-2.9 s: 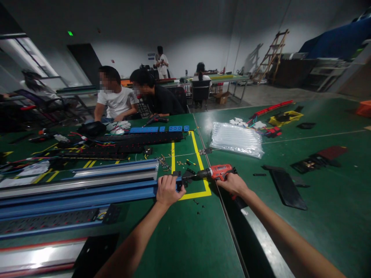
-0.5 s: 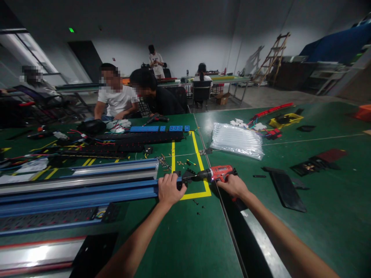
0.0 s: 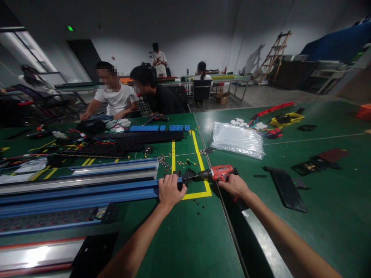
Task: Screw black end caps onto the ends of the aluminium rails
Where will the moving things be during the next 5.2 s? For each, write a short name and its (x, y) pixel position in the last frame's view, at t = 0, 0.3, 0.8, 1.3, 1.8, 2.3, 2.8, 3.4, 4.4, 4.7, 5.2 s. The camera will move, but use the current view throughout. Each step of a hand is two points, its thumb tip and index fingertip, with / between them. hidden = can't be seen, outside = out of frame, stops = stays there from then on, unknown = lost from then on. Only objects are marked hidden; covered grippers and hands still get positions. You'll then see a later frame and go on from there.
red and black cordless drill: (221, 172) (221, 172) (221, 172) (221, 172) (221, 172) (221, 171) (220, 171) (220, 171) (220, 171) (220, 172) (235, 180)
right hand: (220, 181)/(225, 186) (218, 181)/(225, 187) (220, 180)/(225, 186) (218, 181)/(225, 186) (218, 181)/(224, 186) (220, 179)/(225, 184) (219, 179)/(224, 184) (218, 179)/(223, 184) (220, 178)/(223, 182) (217, 180)/(222, 183) (233, 189)/(240, 193)

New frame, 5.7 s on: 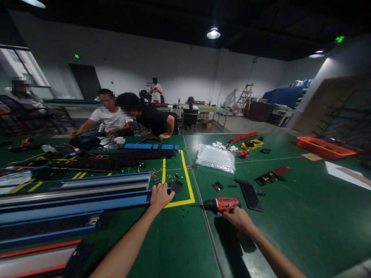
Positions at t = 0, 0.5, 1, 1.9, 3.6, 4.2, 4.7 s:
red and black cordless drill: (227, 205) (229, 210) (215, 221) (180, 255) (168, 270) (174, 269) (174, 267)
left hand: (172, 190)/(168, 189) (172, 192)/(168, 191) (190, 223)/(193, 214) (162, 251)/(190, 253) outside/(169, 250) outside/(174, 248) outside/(174, 243)
right hand: (225, 213)/(230, 218) (224, 216)/(230, 224) (205, 235)/(210, 239) outside outside outside outside

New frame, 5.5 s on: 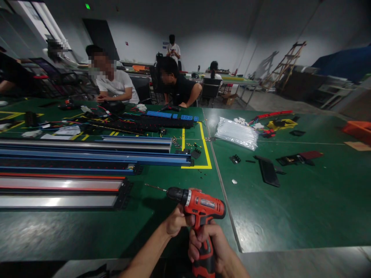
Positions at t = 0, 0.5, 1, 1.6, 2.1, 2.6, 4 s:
red and black cordless drill: (202, 207) (202, 206) (203, 212) (200, 216) (198, 215) (199, 214) (199, 212)
left hand: (195, 221)/(202, 197) (191, 217)/(199, 193) (182, 216)/(194, 197) (166, 223)/(195, 199) (164, 222)/(193, 196) (169, 221)/(194, 198) (173, 219)/(193, 200)
right hand: (200, 238)/(191, 225) (199, 237)/(190, 224) (196, 231)/(186, 226) (190, 236)/(184, 232) (185, 236)/(182, 233) (187, 235)/(184, 231) (189, 233)/(184, 229)

